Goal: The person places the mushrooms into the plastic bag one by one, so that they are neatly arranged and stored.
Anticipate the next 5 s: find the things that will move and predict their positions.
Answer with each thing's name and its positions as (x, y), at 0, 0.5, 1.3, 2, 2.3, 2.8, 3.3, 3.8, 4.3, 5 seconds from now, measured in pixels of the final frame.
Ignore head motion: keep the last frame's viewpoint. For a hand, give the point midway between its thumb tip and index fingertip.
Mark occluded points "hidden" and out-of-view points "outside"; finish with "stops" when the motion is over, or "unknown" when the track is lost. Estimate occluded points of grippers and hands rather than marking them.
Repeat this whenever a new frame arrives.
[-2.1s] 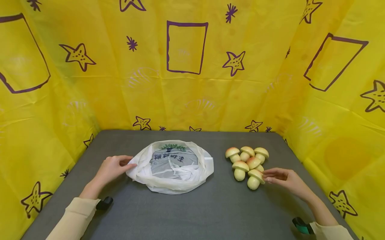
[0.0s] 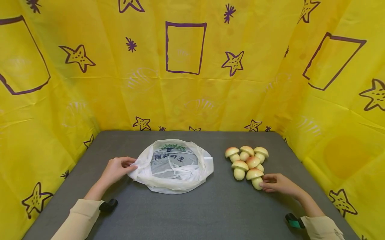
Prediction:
cream toy mushroom with reddish cap: (256, 179) (255, 178) (255, 179) (259, 177) (261, 175) (258, 172) (250, 167) (240, 162) (229, 158) (213, 155)
right hand: (261, 183) (258, 184) (258, 184) (263, 182) (264, 180) (261, 177) (252, 173) (243, 170) (230, 165) (214, 162)

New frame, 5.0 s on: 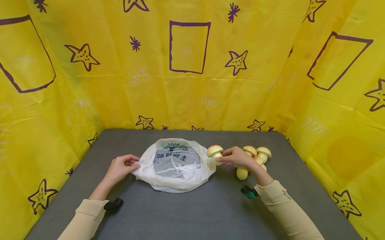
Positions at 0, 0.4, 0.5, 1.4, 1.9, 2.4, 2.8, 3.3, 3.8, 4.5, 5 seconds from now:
cream toy mushroom with reddish cap: (216, 154) (209, 152) (207, 151) (191, 148) (181, 147) (174, 146) (170, 147) (168, 150) (166, 153) stops
right hand: (217, 162) (210, 159) (208, 158) (190, 154) (180, 152) (173, 149) (169, 150) (167, 154) (165, 156) stops

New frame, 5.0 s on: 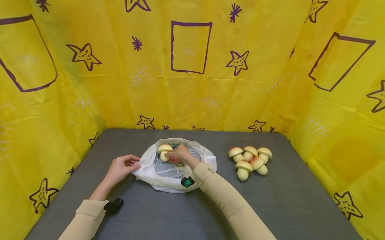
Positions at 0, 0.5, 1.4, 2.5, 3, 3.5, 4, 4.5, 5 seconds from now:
right hand: (165, 157) (171, 154) (196, 146) (234, 151) (246, 158) (250, 167) (249, 174) (245, 176) (241, 178)

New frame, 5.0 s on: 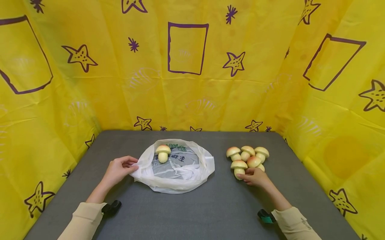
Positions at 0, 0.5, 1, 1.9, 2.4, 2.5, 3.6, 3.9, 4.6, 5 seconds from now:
cream toy mushroom with reddish cap: (239, 169) (238, 169) (239, 170) (240, 167) (238, 163) (238, 162) (226, 154) (223, 152) (214, 148) (209, 147)
right hand: (239, 178) (239, 178) (239, 178) (239, 175) (238, 171) (238, 170) (226, 161) (223, 159) (213, 155) (209, 154)

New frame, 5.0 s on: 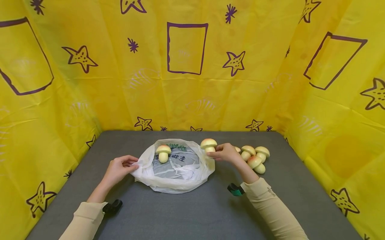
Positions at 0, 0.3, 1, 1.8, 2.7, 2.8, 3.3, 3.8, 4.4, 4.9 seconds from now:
cream toy mushroom with reddish cap: (209, 147) (204, 147) (193, 144) (185, 145) (179, 147) (179, 148) (178, 150) (178, 152) (177, 154) (176, 154)
right hand: (209, 154) (204, 153) (192, 150) (183, 151) (177, 153) (177, 153) (177, 153) (177, 156) (176, 158) (176, 161)

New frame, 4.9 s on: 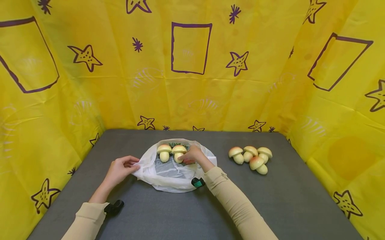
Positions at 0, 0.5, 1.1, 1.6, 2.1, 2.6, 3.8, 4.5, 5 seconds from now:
right hand: (179, 160) (181, 160) (183, 158) (189, 156) (200, 154) (214, 153) (248, 154) (263, 159) (267, 163)

